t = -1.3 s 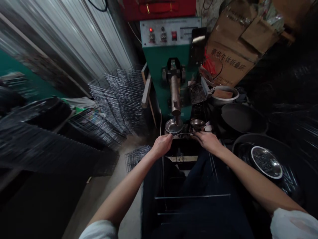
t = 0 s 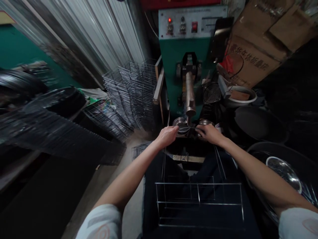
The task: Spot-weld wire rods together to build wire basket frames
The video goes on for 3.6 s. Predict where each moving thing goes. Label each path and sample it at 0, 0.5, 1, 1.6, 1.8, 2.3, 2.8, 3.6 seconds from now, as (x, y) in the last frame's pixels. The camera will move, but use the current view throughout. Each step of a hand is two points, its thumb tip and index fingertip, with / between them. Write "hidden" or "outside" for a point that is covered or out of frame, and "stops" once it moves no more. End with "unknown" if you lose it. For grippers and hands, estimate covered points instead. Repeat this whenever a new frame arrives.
wire basket frame with arched handle: (197, 179) (200, 176) (201, 175) (201, 174) (199, 175) (191, 181) (195, 176) (185, 176)
left hand: (176, 131)/(178, 133) (178, 129)/(179, 132) (178, 129)/(179, 132) (179, 129)/(179, 131) (178, 129)/(179, 131) (156, 143)/(154, 156) (171, 187)/(179, 172) (172, 176)/(182, 175)
right hand: (196, 130)/(196, 132) (197, 128)/(197, 131) (196, 128)/(197, 132) (196, 128)/(197, 132) (196, 128)/(198, 133) (200, 132)/(201, 137) (238, 136)/(227, 139) (189, 142)/(187, 142)

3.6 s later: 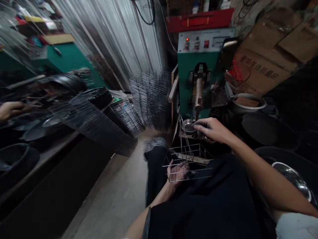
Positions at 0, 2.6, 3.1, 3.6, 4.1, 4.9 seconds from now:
wire basket frame with arched handle: (189, 158) (180, 142) (182, 140) (185, 131) (184, 133) (181, 132)
left hand: (178, 161)/(186, 162) (175, 168)/(171, 144) (177, 162)/(175, 141) (176, 150)/(174, 135) (177, 149)/(175, 133) (174, 147)/(172, 133)

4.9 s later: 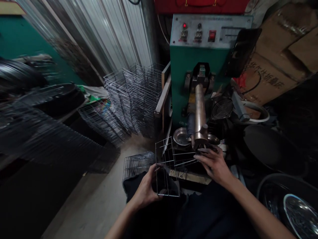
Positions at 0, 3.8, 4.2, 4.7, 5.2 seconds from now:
wire basket frame with arched handle: (174, 165) (162, 167) (160, 163) (159, 161) (156, 153)
left hand: (163, 192)/(161, 165) (157, 203)/(147, 166) (158, 204)/(148, 164) (157, 196)/(148, 157) (155, 191)/(144, 153)
right hand: (202, 160)/(194, 158) (211, 192)/(204, 182) (202, 170)/(191, 163) (202, 164)/(192, 159) (205, 159)/(193, 154)

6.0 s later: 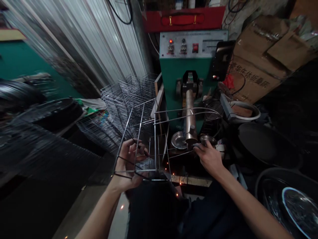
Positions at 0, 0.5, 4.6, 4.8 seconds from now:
wire basket frame with arched handle: (152, 139) (148, 135) (167, 180) (171, 174)
left hand: (149, 171)/(140, 143) (146, 165)/(140, 136) (158, 217)/(147, 177) (162, 214)/(152, 172)
right hand: (200, 150)/(194, 150) (199, 149)/(195, 149) (234, 159)/(242, 165) (230, 157)/(241, 166)

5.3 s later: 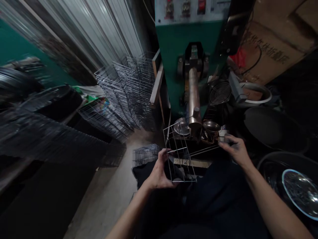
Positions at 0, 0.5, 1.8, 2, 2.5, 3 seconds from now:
wire basket frame with arched handle: (184, 153) (186, 146) (188, 138) stops
left hand: (178, 181)/(168, 149) (180, 171)/(171, 144) (183, 160)/(175, 135) stops
right hand: (217, 142)/(230, 148) (211, 134)/(221, 140) (212, 128)/(221, 133) stops

